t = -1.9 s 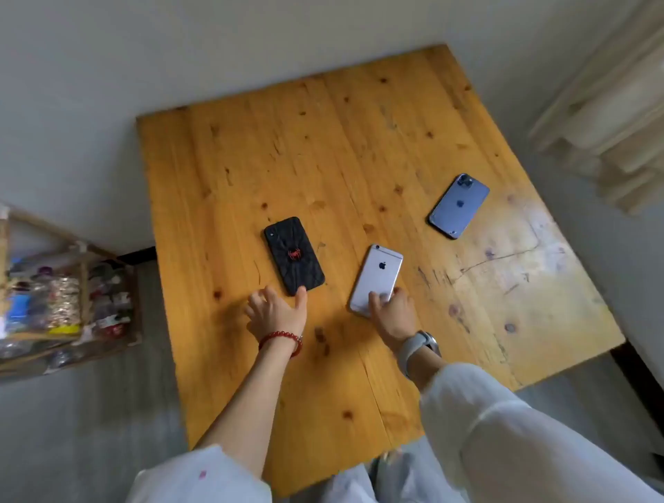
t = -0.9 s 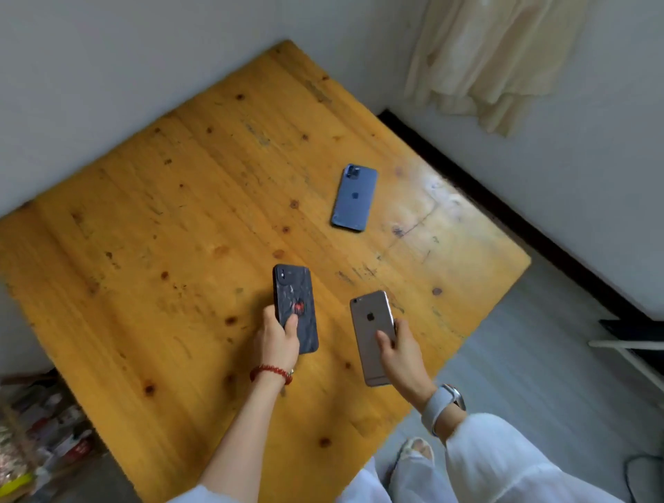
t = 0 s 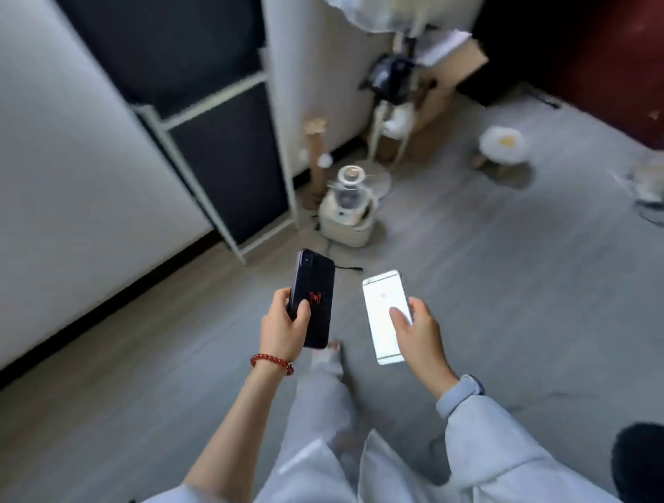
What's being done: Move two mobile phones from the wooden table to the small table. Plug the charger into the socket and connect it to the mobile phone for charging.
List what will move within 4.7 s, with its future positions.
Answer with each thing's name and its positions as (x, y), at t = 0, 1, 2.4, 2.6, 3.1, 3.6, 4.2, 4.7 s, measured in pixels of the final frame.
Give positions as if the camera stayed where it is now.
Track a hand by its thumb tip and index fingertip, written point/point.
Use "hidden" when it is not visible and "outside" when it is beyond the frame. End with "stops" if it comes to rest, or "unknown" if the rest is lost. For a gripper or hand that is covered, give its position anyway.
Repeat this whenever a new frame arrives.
black phone with red spider case: (312, 299) (630, 94) outside outside outside stops
silver iPhone: (387, 317) outside outside outside outside outside stops
left hand: (305, 300)/(302, 294) (620, 95)/(612, 97) outside outside outside outside outside outside
right hand: (395, 308)/(396, 307) outside outside outside outside outside outside outside

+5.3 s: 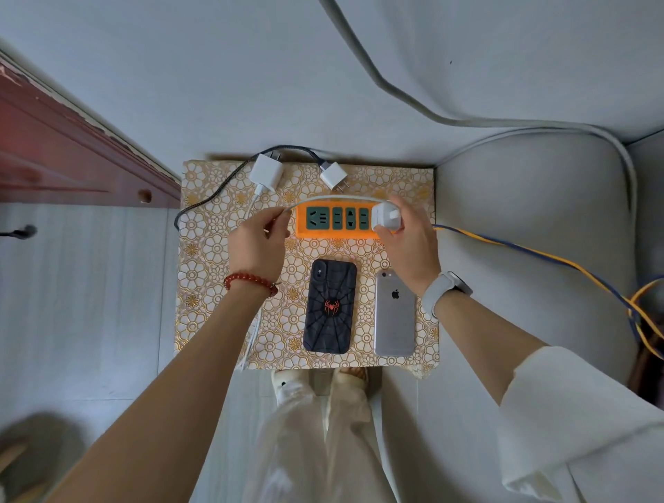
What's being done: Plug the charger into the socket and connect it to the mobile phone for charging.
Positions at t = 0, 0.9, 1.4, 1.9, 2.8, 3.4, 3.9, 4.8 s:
silver iPhone: (395, 313) (395, 313) (395, 313) (395, 313) (395, 313) (395, 313) (395, 313) (411, 313)
white charging cable: (316, 199) (264, 290) (333, 338) (283, 393) (301, 461) (341, 469) (391, 487) (410, 387)
left hand: (284, 207)/(289, 207) (264, 291)/(270, 293) (307, 389)/(322, 359) (205, 304)/(221, 304) (317, 411)/(337, 418) (294, 435)/(313, 437) (325, 434)/(316, 413) (410, 329)/(376, 306)
right hand: (379, 224)/(392, 193) (363, 280)/(382, 241) (347, 316)/(330, 309) (313, 452)/(313, 480) (400, 421)/(388, 445) (443, 382)/(449, 391) (469, 379)/(457, 361) (453, 368)/(440, 369)

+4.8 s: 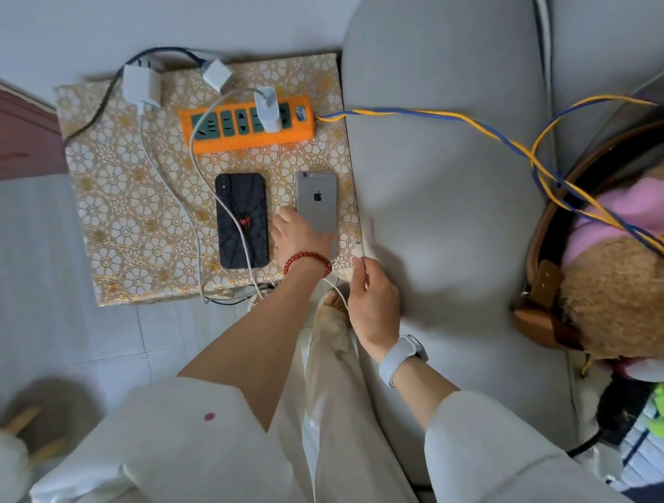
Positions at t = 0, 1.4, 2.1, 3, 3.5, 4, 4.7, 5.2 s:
silver iPhone: (317, 213) (303, 199) (337, 209) (324, 211) stops
larger white charger plug: (142, 85) (142, 85) (142, 85) (142, 85) (142, 85) (143, 85) (200, 145) (232, 94)
white charging cable: (337, 290) (231, 215) (242, 240) (225, 145) (168, 218) stops
white charging cable: (194, 226) (194, 226) (194, 226) (194, 226) (194, 226) (206, 232) (180, 259) (173, 236)
left hand: (330, 234)/(293, 216) (301, 209)/(287, 202) (327, 220)/(318, 209) (228, 171)/(235, 159) (194, 210)/(201, 200) (146, 144)/(148, 141) (152, 141)/(165, 139) (132, 132)/(153, 141)
right hand: (361, 259)/(355, 265) (330, 259)/(316, 281) (381, 254)/(376, 236) (256, 112)/(250, 102) (223, 114)/(225, 101) (256, 131)/(245, 121) (206, 162)/(215, 139) (224, 100)/(215, 76)

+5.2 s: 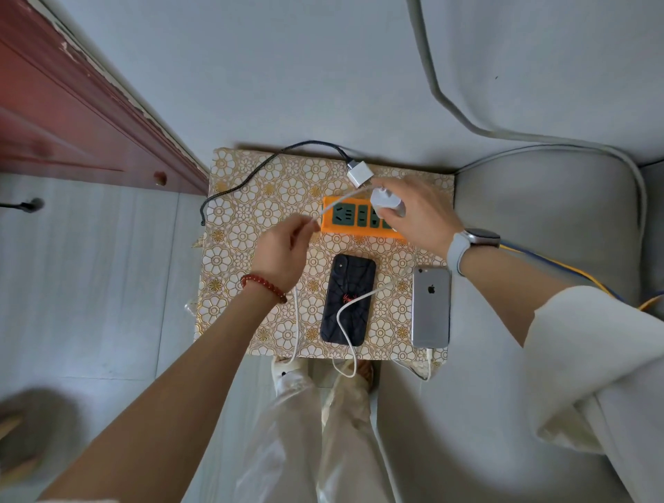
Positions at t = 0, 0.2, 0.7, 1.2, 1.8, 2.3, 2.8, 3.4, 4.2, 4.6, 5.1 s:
larger white charger plug: (386, 201) (387, 198) (383, 208) (387, 210) (378, 213) stops
white charging cable: (297, 306) (299, 301) (291, 301) (292, 299) (298, 297) (321, 297) (347, 328) (314, 342) (314, 410) (299, 428) (330, 368)
left hand: (309, 221)/(317, 227) (322, 201)/(324, 203) (292, 214)/(303, 225) (296, 204)/(307, 212) (295, 210)/(304, 219) (309, 263)/(319, 275) (325, 384)/(338, 365) (268, 345)/(287, 334) (261, 391)/(284, 400) (183, 381)/(171, 360) (261, 419)/(278, 398)
right hand: (382, 207)/(376, 184) (376, 198)/(386, 183) (378, 220)/(373, 192) (385, 225)/(390, 194) (375, 229)/(387, 198) (327, 364)/(334, 322) (364, 317)/(355, 319) (377, 397)/(363, 410) (369, 418)/(357, 428) (411, 413)/(419, 437) (400, 401)/(405, 415)

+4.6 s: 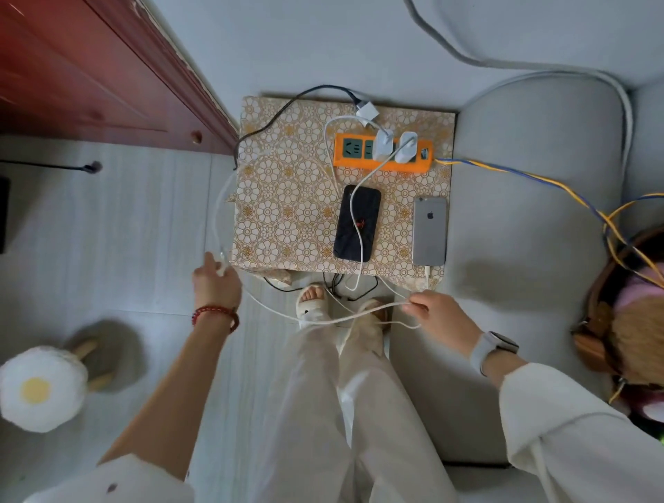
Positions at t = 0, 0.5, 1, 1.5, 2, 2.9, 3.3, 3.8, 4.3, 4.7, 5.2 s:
black phone with red spider case: (357, 223) (357, 223) (357, 223) (357, 223) (357, 223) (359, 218) (356, 219) (354, 220) (336, 235) (324, 259) (386, 230)
white charging cable: (316, 322) (340, 274) (351, 262) (368, 294) (376, 285) (409, 306) (397, 303) (383, 292) (369, 299) (361, 322) (398, 335)
left hand: (228, 269)/(218, 258) (285, 287)/(298, 282) (258, 298)/(260, 290) (375, 302)/(375, 291) (314, 308)/(321, 321) (376, 233)/(340, 212) (373, 242)/(334, 218) (358, 245)/(331, 217) (350, 258)/(313, 234) (349, 278)/(303, 258) (424, 232)/(369, 236)
right hand: (404, 303)/(410, 319) (393, 287)/(397, 299) (451, 261)/(442, 259) (380, 274)/(398, 272) (458, 242)/(438, 247) (451, 241)/(439, 247) (428, 242)/(418, 246) (418, 248)/(406, 248) (405, 259)/(393, 259) (391, 287)/(382, 279) (435, 271)/(426, 271)

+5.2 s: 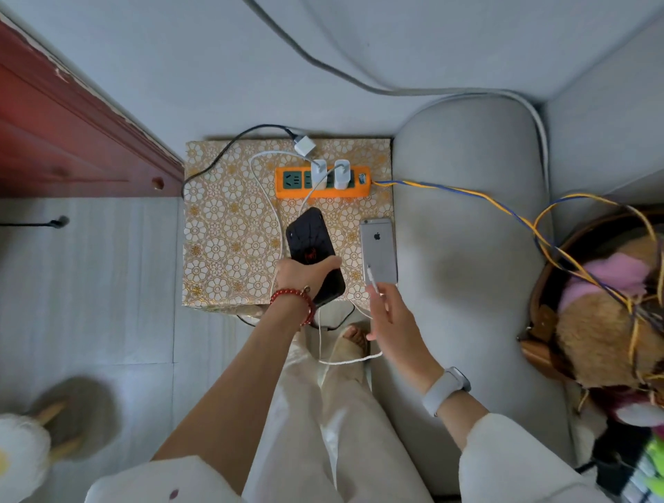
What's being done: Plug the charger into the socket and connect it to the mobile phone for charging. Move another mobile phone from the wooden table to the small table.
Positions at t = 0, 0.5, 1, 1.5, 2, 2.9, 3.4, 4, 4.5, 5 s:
black phone with red spider case: (314, 255) (325, 240) (324, 239) (339, 244) (348, 246) (351, 250) (324, 299) hidden hidden hidden
white charging cable: (342, 362) (344, 338) (344, 341) (349, 348) (283, 291) (283, 291) (283, 291) hidden hidden hidden
left hand: (349, 253)/(308, 262) (362, 230)/(309, 244) (353, 238)/(300, 249) (367, 254)/(315, 253) (368, 267)/(325, 247) (358, 268)/(328, 240) (99, 329)/(85, 300) unknown
right hand: (368, 291)/(360, 292) (355, 299)/(359, 304) (357, 290)/(358, 294) (359, 299)/(359, 306) (392, 292)/(392, 276) (409, 279)/(411, 265) (227, 324)/(214, 292) unknown

